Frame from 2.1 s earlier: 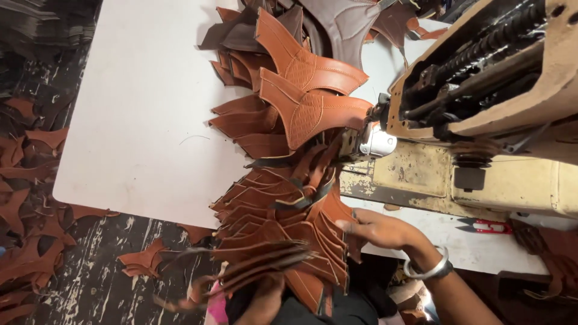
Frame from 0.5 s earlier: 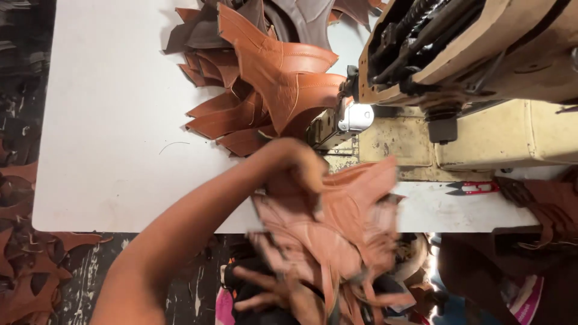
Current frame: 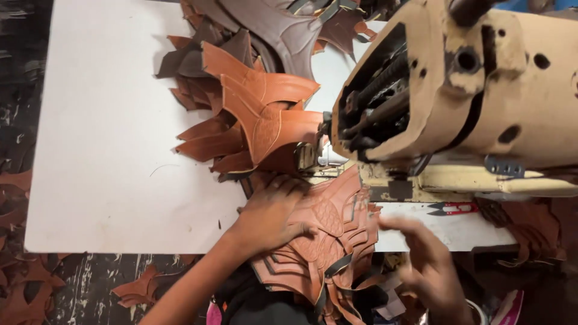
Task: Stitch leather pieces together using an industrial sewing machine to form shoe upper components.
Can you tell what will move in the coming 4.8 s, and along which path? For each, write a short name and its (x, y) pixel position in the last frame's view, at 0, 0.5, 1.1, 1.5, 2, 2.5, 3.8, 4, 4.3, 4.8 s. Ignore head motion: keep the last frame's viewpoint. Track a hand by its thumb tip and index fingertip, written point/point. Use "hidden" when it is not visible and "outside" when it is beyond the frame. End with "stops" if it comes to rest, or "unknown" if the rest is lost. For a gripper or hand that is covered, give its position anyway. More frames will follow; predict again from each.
stack of tan leather pieces: (318, 237) (305, 216) (298, 209) (286, 207) (271, 194) stops
tan leather upper piece: hidden hidden hidden (292, 173) (273, 166) (263, 155) (247, 107) (247, 107) (247, 107) hidden
tan leather upper piece: hidden hidden hidden hidden hidden hidden (275, 189) (274, 180) (273, 173) (261, 138)
left hand: (315, 232)/(305, 194) (324, 201)/(293, 190) (308, 190)/(288, 177) (310, 187)/(298, 166) (289, 154)/(291, 146) (286, 141)/(291, 131) (305, 173)/(301, 173) (290, 149)/(285, 155) (287, 139)/(284, 148) (286, 92)/(285, 101)

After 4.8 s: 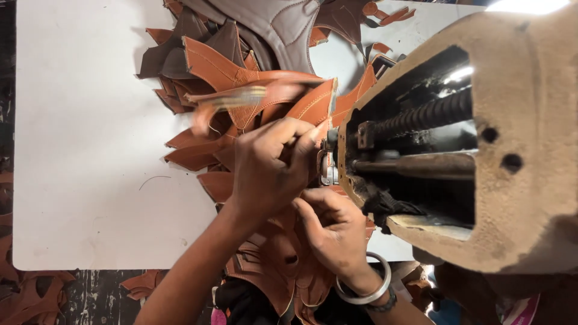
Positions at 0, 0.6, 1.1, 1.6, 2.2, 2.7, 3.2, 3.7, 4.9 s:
stack of tan leather pieces: (284, 253) (295, 245) (286, 255) (286, 255) (297, 250) (299, 252) (287, 257) stops
tan leather upper piece: (280, 181) (267, 156) (267, 156) (267, 156) hidden hidden hidden hidden hidden
tan leather upper piece: hidden (295, 241) (289, 230) (280, 210) (271, 175) (271, 175) hidden hidden hidden
tan leather upper piece: hidden hidden hidden hidden hidden (304, 246) (282, 243) (271, 212) (255, 152)
left hand: (312, 129)/(310, 136) (299, 195)/(287, 200) (308, 184)/(307, 189) (301, 171)/(303, 169) (315, 169)/(300, 159) (328, 229)/(312, 220) (305, 192)/(302, 197) (302, 170)/(303, 172) (336, 218)/(331, 220)
right hand: (298, 205)/(298, 198) (336, 235)/(347, 204) (310, 252)/(308, 245) (287, 245)/(291, 240) (338, 224)/(347, 208) (351, 237)/(366, 202) (303, 262)/(303, 256) (285, 245)/(286, 239) (339, 243)/(351, 221)

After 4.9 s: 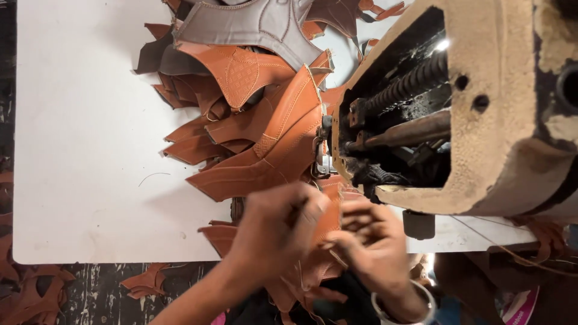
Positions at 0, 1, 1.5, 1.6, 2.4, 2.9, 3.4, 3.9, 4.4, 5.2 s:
tan leather upper piece: (298, 239) (270, 195) (245, 125) stops
tan leather upper piece: hidden hidden hidden (299, 236) (282, 233) (275, 199) (267, 151) stops
tan leather upper piece: hidden hidden hidden hidden hidden hidden (300, 250) (299, 248) (283, 225) (273, 184)
left hand: (328, 207)/(324, 210) (298, 150)/(297, 160) (309, 179)/(305, 164) (317, 209)/(323, 201) (303, 178)/(298, 185) (298, 149)/(298, 153) (302, 178)/(300, 163) (338, 229)/(334, 221) (302, 168)/(299, 174) (312, 206)/(312, 196)
right hand: (335, 234)/(346, 213) (284, 228)/(289, 219) (336, 218)/(337, 192) (342, 237)/(346, 200) (298, 258)/(312, 227) (286, 230)/(289, 223) (339, 238)/(342, 213) (352, 230)/(366, 223) (290, 248)/(297, 248) (338, 250)/(342, 225)

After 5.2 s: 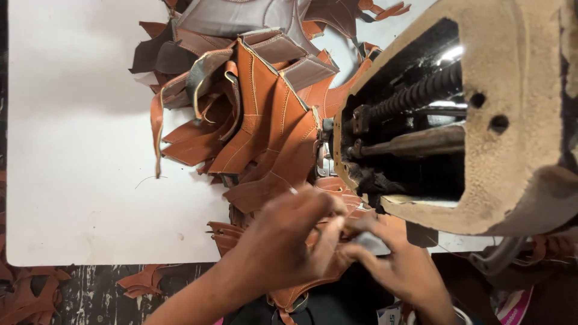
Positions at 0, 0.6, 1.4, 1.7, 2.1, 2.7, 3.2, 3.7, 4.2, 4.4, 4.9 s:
stack of tan leather pieces: (294, 244) (297, 237) (291, 245) (291, 245) (291, 245) (309, 253) (307, 238) stops
tan leather upper piece: (303, 253) (304, 262) (286, 230) (285, 206) (283, 176) (258, 131) (258, 131) (258, 131) (258, 131) (258, 131) hidden
tan leather upper piece: hidden hidden hidden hidden hidden (305, 280) (314, 232) (298, 212) (289, 184) (278, 134) (278, 134)
tan leather upper piece: hidden hidden hidden hidden hidden hidden hidden hidden hidden (306, 237) (315, 258)
left hand: (321, 206)/(321, 196) (336, 265)/(333, 256) (315, 167)/(310, 176) (313, 148)/(312, 155) (322, 143)/(319, 136) (334, 222)/(317, 226) (329, 193)/(324, 202) (315, 169)/(312, 177) (315, 130)/(305, 138) (341, 199)/(329, 188) (328, 198)/(303, 211)
right hand: (343, 250)/(347, 225) (346, 271)/(351, 254) (291, 243)/(308, 255) (291, 224)/(295, 225) (327, 215)/(321, 201) (343, 281)/(359, 261) (338, 252)/(333, 235) (296, 251)/(299, 244) (311, 215)/(308, 202) (344, 230)/(345, 210) (364, 248)/(369, 236)

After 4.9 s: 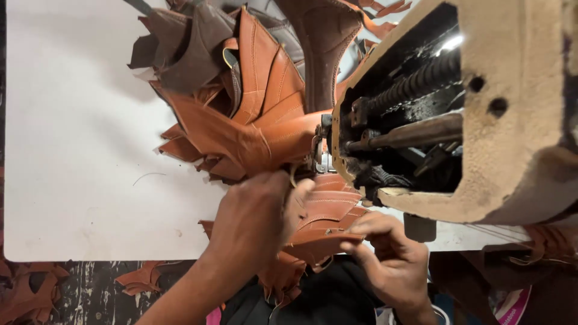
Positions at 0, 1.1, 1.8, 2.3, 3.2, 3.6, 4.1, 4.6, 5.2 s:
tan leather upper piece: (289, 248) (268, 185) (255, 161) (255, 161) (255, 161) hidden hidden hidden hidden
tan leather upper piece: hidden hidden (280, 240) (284, 250) (281, 208) (271, 175) (265, 171) stops
tan leather upper piece: hidden hidden hidden hidden hidden hidden (287, 234) (293, 234) (282, 209)
left hand: (311, 193)/(288, 206) (300, 150)/(298, 145) (318, 208)/(315, 197) (298, 245)/(299, 232) (302, 162)/(300, 163) (305, 124)/(302, 133) (314, 205)/(318, 194) (323, 218)/(317, 226) (300, 168)/(295, 177)
right hand: (347, 244)/(353, 232) (279, 222)/(279, 221) (325, 251)/(331, 220) (310, 247)/(321, 223) (284, 249)/(289, 236) (280, 214)/(283, 200) (327, 237)/(335, 212) (344, 232)/(349, 213) (289, 247)/(298, 245)

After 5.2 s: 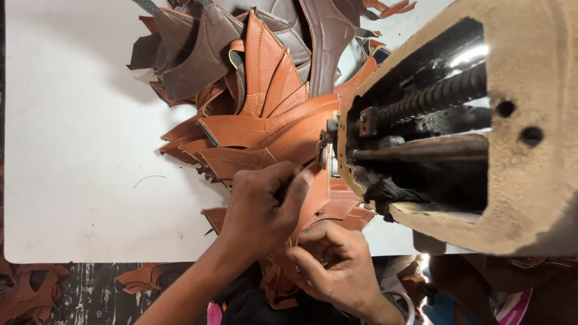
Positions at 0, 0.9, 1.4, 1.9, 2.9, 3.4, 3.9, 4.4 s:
tan leather upper piece: (255, 99) (255, 99) (255, 99) (255, 99) (255, 99) (255, 99) (259, 92) (237, 54)
tan leather upper piece: (287, 215) (272, 175) (272, 175) (272, 175) (272, 175) (272, 175) (260, 130) (256, 125)
tan leather upper piece: hidden hidden (310, 225) (305, 235) (279, 203) (271, 175) stops
tan leather upper piece: hidden hidden hidden hidden hidden hidden (305, 234) (316, 226)
pile of dark brown leather pieces: (203, 50) (203, 50) (203, 50) (203, 50) (203, 50) (203, 50) (205, 46) (184, 8)
left hand: (306, 172)/(300, 182) (328, 236)/(326, 219) (330, 234)/(328, 228) (345, 236)/(332, 217) (305, 160)/(293, 166) (311, 132)/(307, 120) (255, 153)/(232, 98) (194, 90)/(141, 35)
right hand: (293, 252)/(303, 249) (330, 248)/(344, 210) (352, 220)/(368, 205) (353, 237)/(362, 227) (284, 231)/(289, 235) (291, 201)/(288, 193) (345, 230)/(357, 207) (373, 234)/(373, 226)

